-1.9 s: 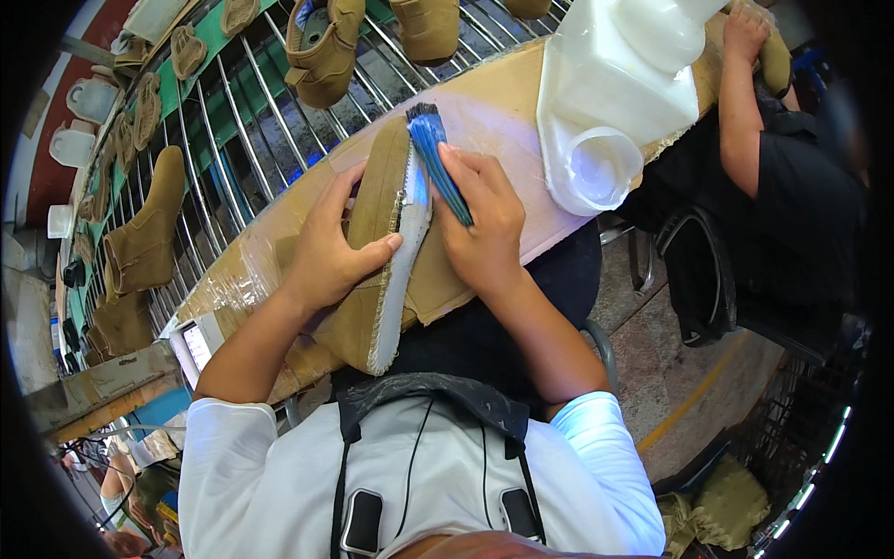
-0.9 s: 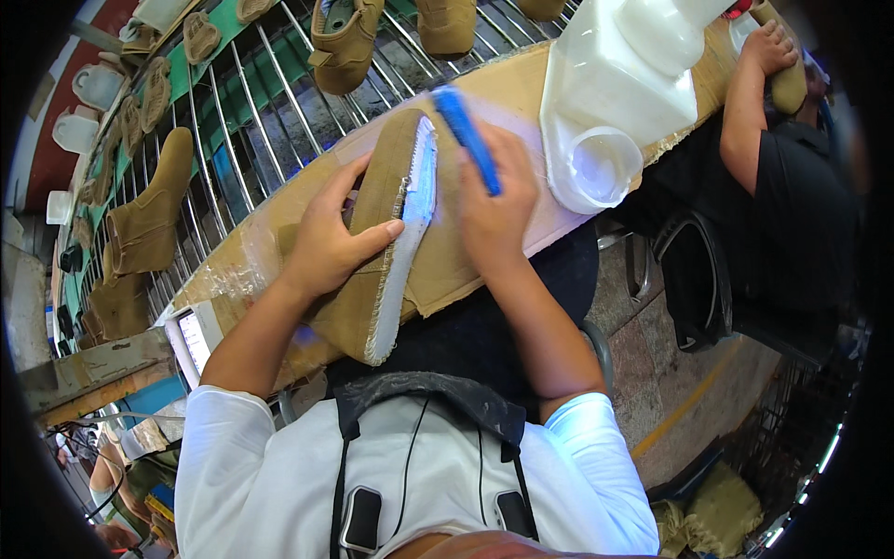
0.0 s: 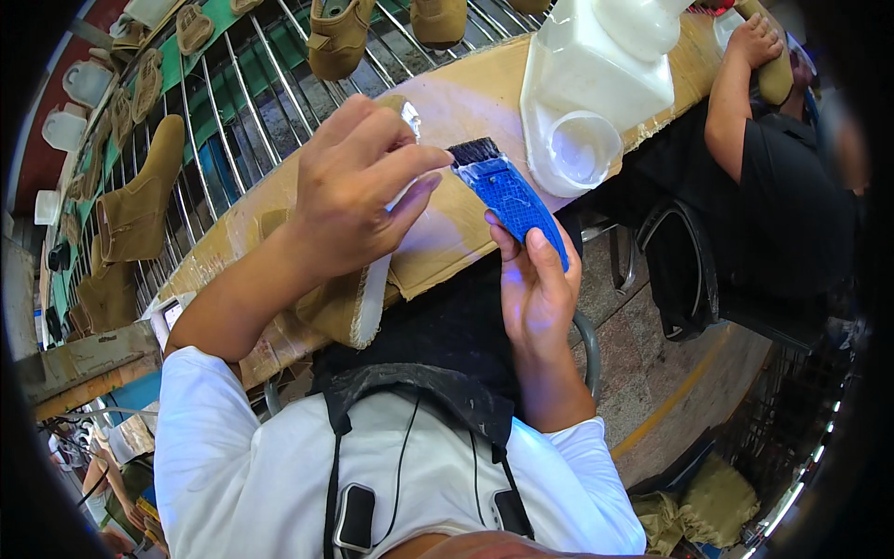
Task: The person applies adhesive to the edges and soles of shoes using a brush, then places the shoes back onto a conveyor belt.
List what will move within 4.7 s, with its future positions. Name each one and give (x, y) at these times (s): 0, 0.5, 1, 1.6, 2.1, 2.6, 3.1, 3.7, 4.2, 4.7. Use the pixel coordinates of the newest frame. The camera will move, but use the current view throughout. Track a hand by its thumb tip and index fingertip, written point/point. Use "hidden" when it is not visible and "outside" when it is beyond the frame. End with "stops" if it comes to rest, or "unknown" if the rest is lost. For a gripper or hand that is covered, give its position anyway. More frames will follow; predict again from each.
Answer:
blue glue brush: (510, 200) (547, 208) (556, 211) (516, 210) (505, 206) (506, 212) (518, 206) (529, 215) (516, 224) (504, 232)
left hand: (418, 177)/(441, 157) (468, 202)/(452, 199) (481, 203)/(462, 195) (444, 189)/(443, 181) (442, 191)/(441, 169) (454, 193)/(446, 180) (452, 180)/(462, 173) (446, 193)/(441, 169) (453, 206)/(460, 193) (434, 220)/(431, 209)
right hand: (538, 231)/(517, 200) (562, 237)/(544, 209) (575, 250)/(557, 214) (524, 239)/(520, 214) (520, 234)/(512, 205) (510, 239)/(518, 212) (540, 236)/(525, 210) (537, 250)/(536, 218) (523, 257)/(522, 227) (505, 271)/(510, 240)

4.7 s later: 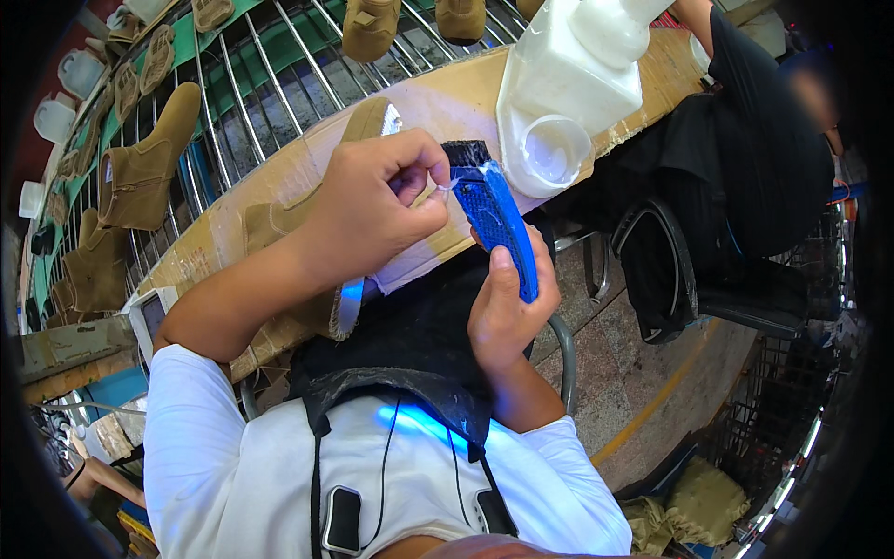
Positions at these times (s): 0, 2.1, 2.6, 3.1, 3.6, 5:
blue glue brush: (494, 214) (485, 216) (494, 203) (475, 218) (488, 207) (481, 237)
left hand: (433, 200)/(431, 188) (430, 196)/(430, 178) (424, 279)/(422, 272) (429, 201)/(426, 192) (419, 218)/(420, 192) (436, 191)/(454, 175)
right hand: (496, 249)/(500, 222) (490, 253)/(492, 219) (505, 238)/(503, 208) (471, 255)/(484, 223) (491, 242)/(494, 211) (469, 264)/(489, 229)

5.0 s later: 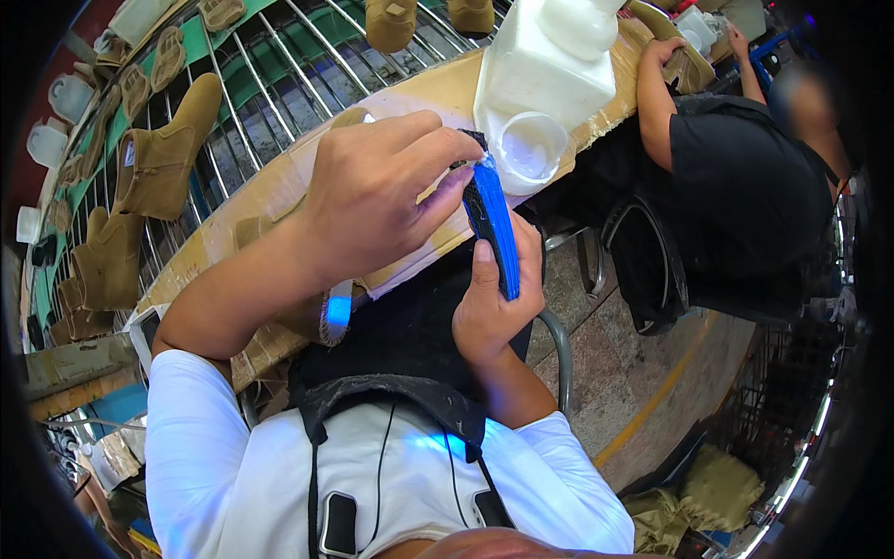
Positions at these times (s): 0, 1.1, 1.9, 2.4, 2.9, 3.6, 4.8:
blue glue brush: (490, 214) (486, 208) (489, 199) (477, 219) (475, 211) (498, 205) (537, 214)
left hand: (454, 172)/(471, 156) (442, 189)/(442, 168) (413, 231)/(408, 213) (439, 205)/(433, 188) (415, 292)/(408, 276) (221, 450)/(189, 394) (362, 329)/(362, 317)
right hand: (481, 239)/(496, 207) (486, 249)/(493, 220) (491, 234)/(529, 196) (468, 250)/(514, 209) (466, 245)/(520, 201) (500, 226)/(492, 195) (532, 227)/(509, 188)

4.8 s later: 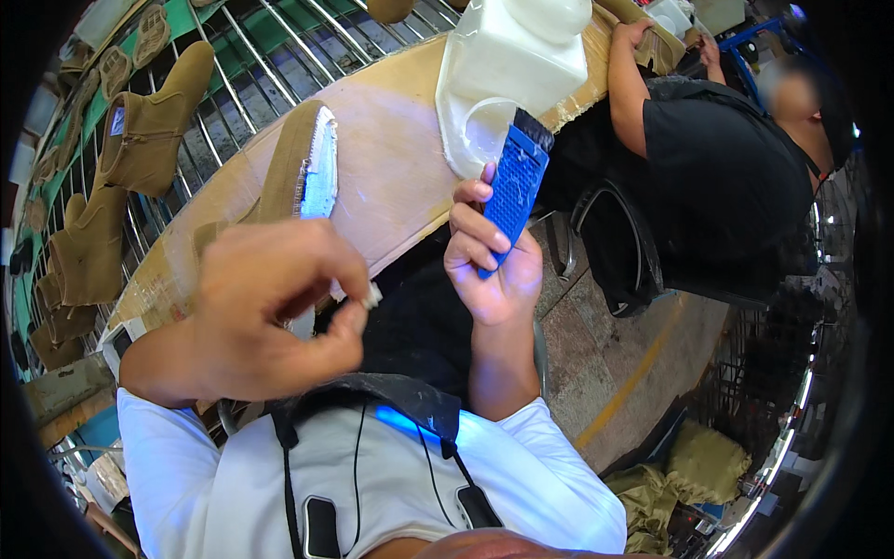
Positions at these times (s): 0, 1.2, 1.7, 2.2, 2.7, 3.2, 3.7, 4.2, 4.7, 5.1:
blue glue brush: (514, 190) (486, 220) (490, 217) (481, 224) (488, 231) (482, 241) (479, 248) (492, 251) (479, 249) (491, 252)
left hand: (350, 306)/(350, 293) (454, 177)/(464, 154) (445, 200)/(455, 179) (417, 227)/(417, 205) (327, 167)/(329, 151) (446, 227)/(448, 205) (439, 260)/(428, 244) (317, 159)/(311, 156) (290, 150)/(284, 143) (287, 142)/(287, 126)
right hand: (509, 203)/(486, 165) (461, 242)/(454, 257) (464, 247)/(461, 264) (449, 242)/(441, 264) (458, 252)/(447, 264) (460, 264)/(434, 275) (453, 266)/(426, 283) (458, 265)/(447, 270) (449, 263)/(438, 267) (460, 265)/(453, 267)

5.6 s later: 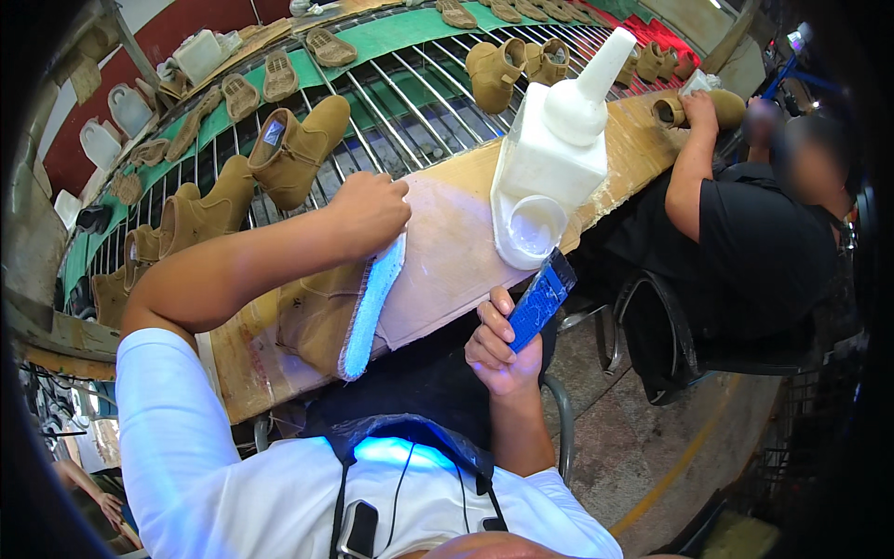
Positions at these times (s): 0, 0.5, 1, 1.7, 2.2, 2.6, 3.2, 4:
tan suede boot with white insole: (342, 286) (342, 286) (342, 286) (342, 286) (342, 286) (342, 286) (352, 286) (305, 261)
blue glue brush: (541, 300) (530, 298) (521, 293) (569, 253) (588, 271) (608, 268) (535, 222) (562, 232)
left hand: (393, 226)/(390, 220) (363, 274)/(356, 247) (361, 222)/(347, 246) (325, 237)/(318, 233) (311, 216)/(298, 236) (317, 214)/(308, 234) (325, 303)/(349, 268) (278, 292)/(286, 255)
right hand: (517, 305)/(510, 310) (506, 299)/(498, 307) (509, 294)/(489, 296) (573, 287)/(575, 270) (630, 287)/(597, 272) (605, 270)/(609, 266) (528, 232)/(537, 222) (566, 228)/(568, 226)

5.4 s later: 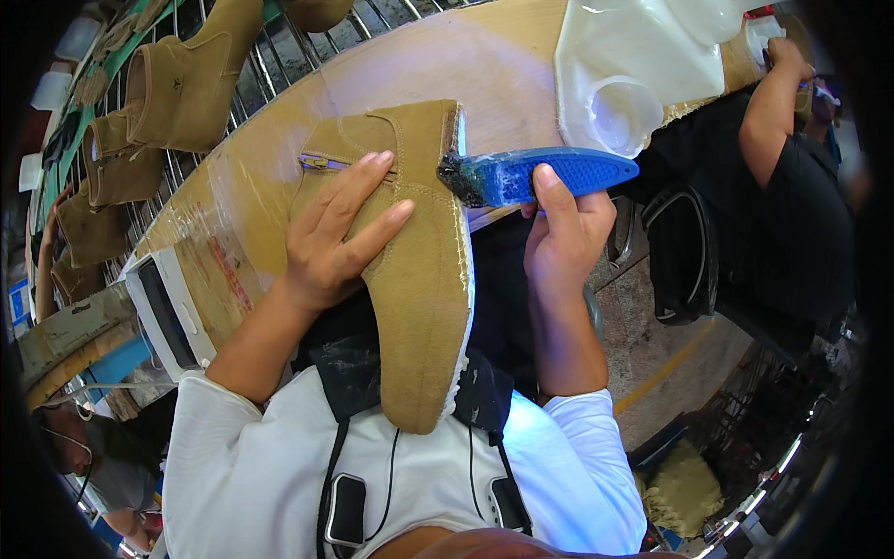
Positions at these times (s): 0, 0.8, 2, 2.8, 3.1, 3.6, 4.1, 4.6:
tan suede boot with white insole: (412, 245) (412, 249) (442, 245) (506, 160) (482, 64) (347, 179) (399, 241) (380, 235)
blue glue brush: (538, 176) (559, 216) (620, 265) (761, 312) (764, 208) (617, 150) (595, 115) (598, 235)
left hand: (396, 224)/(407, 200) (398, 222)/(416, 180) (408, 211)/(446, 137) (403, 163)/(461, 52) (399, 137)/(429, 15) (310, 221)/(310, 88) (357, 324)/(369, 164) (340, 328)/(349, 154)
right hand: (543, 171)/(540, 168) (568, 222)/(565, 201) (618, 318)/(621, 252) (763, 425)/(780, 306) (777, 262)/(782, 195) (625, 155)/(631, 136) (646, 116)/(620, 104) (635, 274)/(627, 202)

